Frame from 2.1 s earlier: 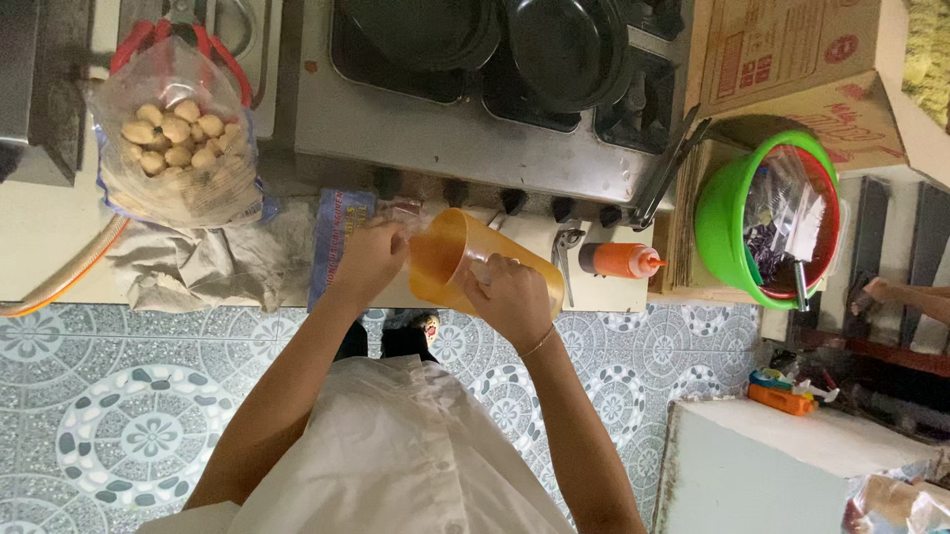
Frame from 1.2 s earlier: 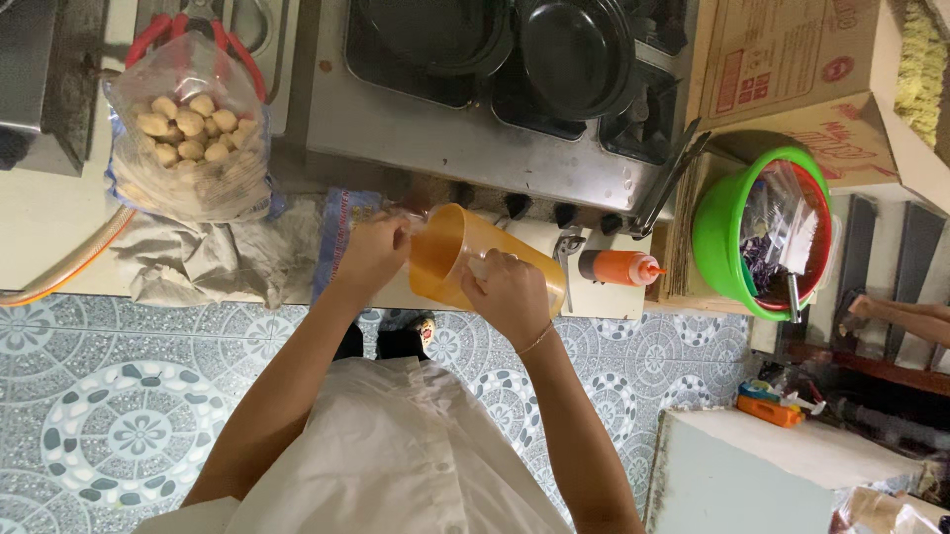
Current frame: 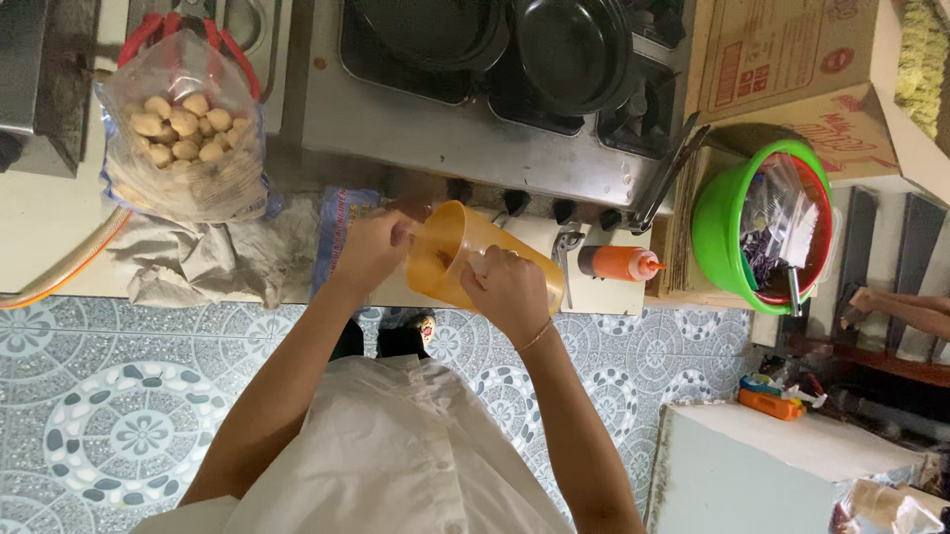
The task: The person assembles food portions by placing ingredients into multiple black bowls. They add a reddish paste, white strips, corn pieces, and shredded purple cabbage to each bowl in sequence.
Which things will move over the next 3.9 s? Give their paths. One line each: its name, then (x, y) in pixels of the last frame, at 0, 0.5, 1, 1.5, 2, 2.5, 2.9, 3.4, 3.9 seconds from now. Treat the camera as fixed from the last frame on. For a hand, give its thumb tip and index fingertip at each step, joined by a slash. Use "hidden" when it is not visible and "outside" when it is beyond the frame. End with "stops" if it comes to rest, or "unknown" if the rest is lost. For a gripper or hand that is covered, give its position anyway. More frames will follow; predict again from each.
orange plastic pitcher: (478, 261) (480, 262) (482, 262) (480, 261) (481, 278) (554, 261) stops
small clear plastic bag of red sauce: (408, 209) (411, 211) (413, 212) (414, 213) (411, 231) (404, 233) (400, 233) (398, 227) (396, 226)
left hand: (406, 236)/(408, 223) (406, 235)/(408, 222) (407, 235)/(410, 218) (411, 231)/(413, 215) (401, 227)/(401, 217) (387, 221)/(389, 212) (383, 220)/(384, 213) (373, 223)/(373, 213) (371, 217)/(375, 201)
right hand: (465, 264)/(490, 270) (466, 265)/(491, 269) (468, 265)/(492, 269) (471, 265)/(493, 269) (527, 299)/(532, 308) (582, 313)/(572, 309) (556, 326)/(576, 329) (441, 252)/(440, 254) (440, 251)/(438, 253)

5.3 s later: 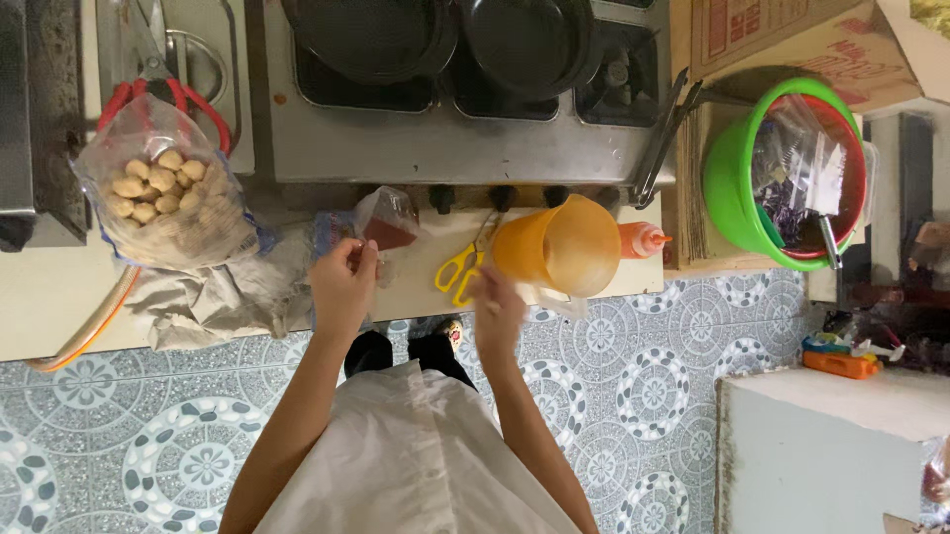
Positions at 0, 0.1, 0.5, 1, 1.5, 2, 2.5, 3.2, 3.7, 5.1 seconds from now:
orange plastic pitcher: (557, 248) (557, 248) (557, 244) (499, 239) (495, 225) (497, 219) (502, 210) (507, 246) (564, 259) (566, 263)
small clear plastic bag of red sauce: (386, 224) (386, 223) (386, 224) (397, 227) (397, 229) (399, 228) (396, 227) (404, 223) (388, 219) (397, 243)
left hand: (373, 244)/(371, 257) (373, 243)/(371, 256) (371, 244)/(375, 257) (382, 244)/(383, 251) (401, 247)/(395, 259) (403, 253)/(407, 249) (405, 247)/(408, 245) (392, 243)/(390, 247) (373, 233)/(376, 240) (389, 267)/(389, 232)
right hand: (478, 288)/(482, 270) (542, 315)/(562, 307) (563, 300)/(561, 294) (555, 277)/(570, 261) (491, 251)/(508, 228) (483, 238)/(503, 213) (470, 233)/(488, 208) (564, 267)/(571, 261) (586, 315)/(587, 310) (415, 242)/(409, 231)

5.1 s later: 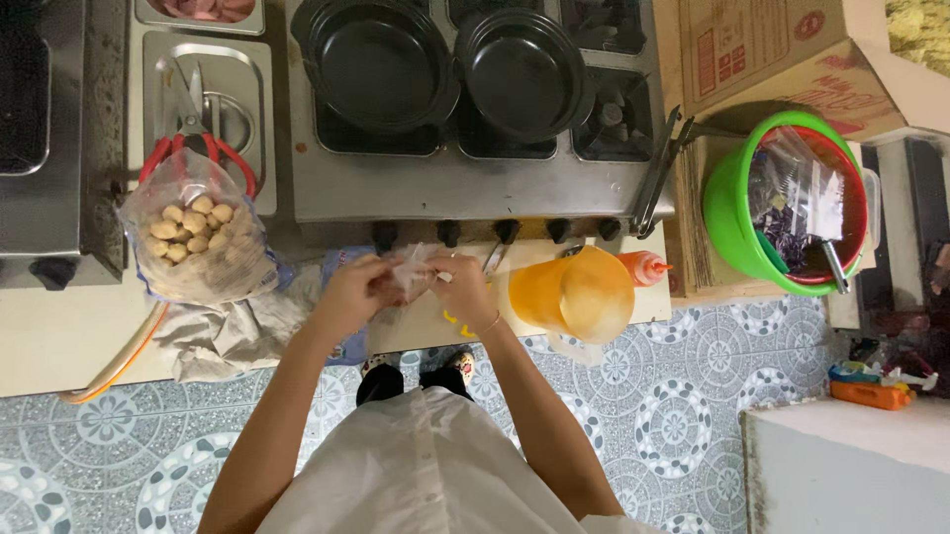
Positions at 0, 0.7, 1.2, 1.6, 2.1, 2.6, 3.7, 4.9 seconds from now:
small clear plastic bag of red sauce: (408, 277) (416, 275) (401, 293) (408, 298) (410, 299) (408, 307) (403, 309) (401, 304)
left hand: (401, 300)/(401, 266) (409, 283)/(416, 272) (405, 292)/(405, 284) (413, 308)/(414, 291) (413, 300)/(409, 290) (395, 296)/(410, 287) (386, 306)/(410, 279) (411, 299)/(409, 307)
right hand: (426, 275)/(420, 265) (431, 300)/(436, 275) (410, 296)/(411, 293) (411, 296)/(411, 282) (419, 290)/(420, 283) (421, 299)/(410, 282) (403, 300)/(401, 291) (407, 308)/(399, 296)

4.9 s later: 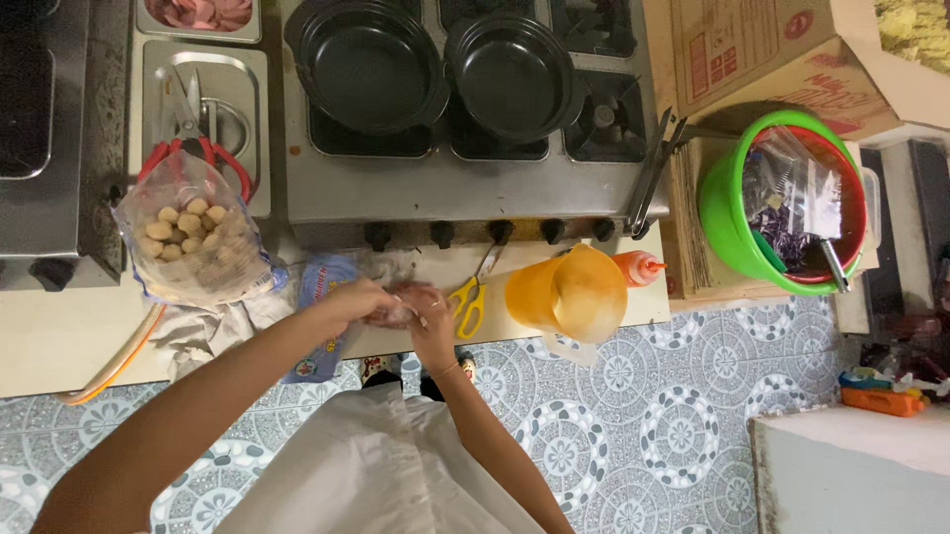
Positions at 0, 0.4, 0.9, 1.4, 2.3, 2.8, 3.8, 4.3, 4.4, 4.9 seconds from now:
small clear plastic bag of red sauce: (398, 307) (401, 301) (395, 303) (405, 309) (401, 303) (448, 350) outside outside outside outside
left hand: (408, 302)/(407, 310) (387, 322)/(417, 305) (393, 291)/(381, 298) (391, 315)/(412, 289) (403, 329)/(398, 316) (466, 374)/(466, 340) (804, 533)/(809, 519) outside outside outside
right hand: (404, 311)/(396, 299) (406, 305)/(399, 296) (397, 300)/(399, 286) (410, 301)/(407, 288) (418, 310)/(418, 302) (471, 372)/(473, 357) outside outside outside outside

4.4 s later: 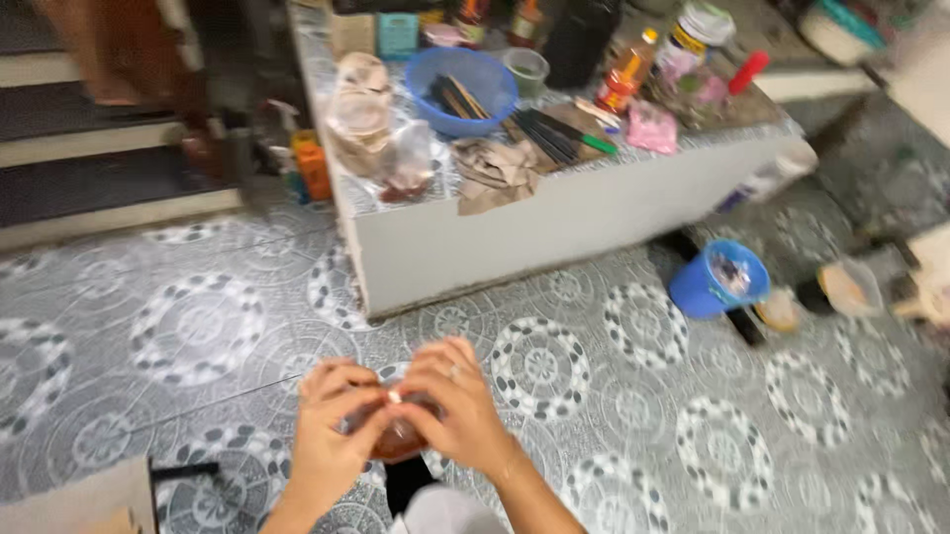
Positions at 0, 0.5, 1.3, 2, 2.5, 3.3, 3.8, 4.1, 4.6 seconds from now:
small clear plastic bag of red sauce: (398, 424) (341, 187) (316, 19) outside outside (324, 2) outside outside (362, 59)
left hand: (393, 411)/(385, 397) (333, 182)/(327, 170) (310, 19)/(308, 10) outside outside outside outside (338, 11)/(341, 2) (368, 47)/(370, 41)
right hand: (394, 407)/(403, 390) (373, 153)/(383, 153) (379, 2)/(380, 2) (399, 30)/(400, 35) (404, 33)/(407, 37) (395, 19)/(398, 16) outside outside (335, 86)/(341, 84)

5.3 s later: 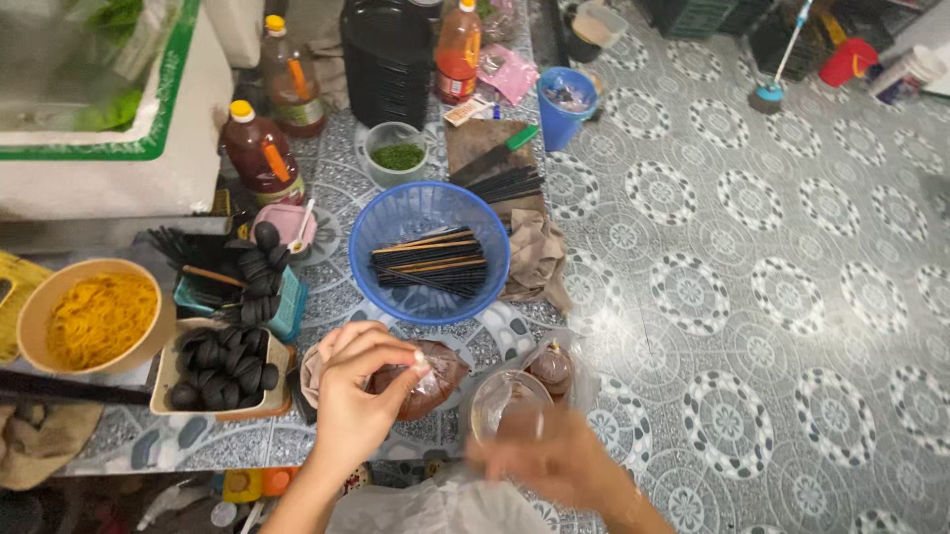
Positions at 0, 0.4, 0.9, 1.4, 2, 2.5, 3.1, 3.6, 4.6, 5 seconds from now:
small clear plastic bag of red sauce: (423, 380) (424, 375) (425, 389) (422, 449) (450, 428) (457, 438) (488, 405) (496, 424) (497, 406) (480, 401)
yellow rubber band: hidden hidden (455, 368) (477, 383) (429, 393) (462, 401) (498, 387) (531, 395) (508, 362) (528, 344)
left hand: (424, 370)/(415, 367) (427, 375)/(422, 362) (406, 401)/(410, 378) (426, 424)/(446, 414) (369, 398)/(359, 364) (458, 450)/(491, 365) (488, 437)/(531, 359) (515, 429)/(565, 362) (513, 390)/(529, 345) (523, 335)/(540, 305)
right hand: (505, 469)/(483, 445) (426, 374)/(422, 338) (446, 368)/(444, 357) (449, 424)/(454, 404) (463, 423)/(470, 415) (462, 456)/(475, 435) (505, 415)/(511, 397) (517, 430)/(532, 413) (503, 384)/(507, 373) (507, 391)/(510, 385)

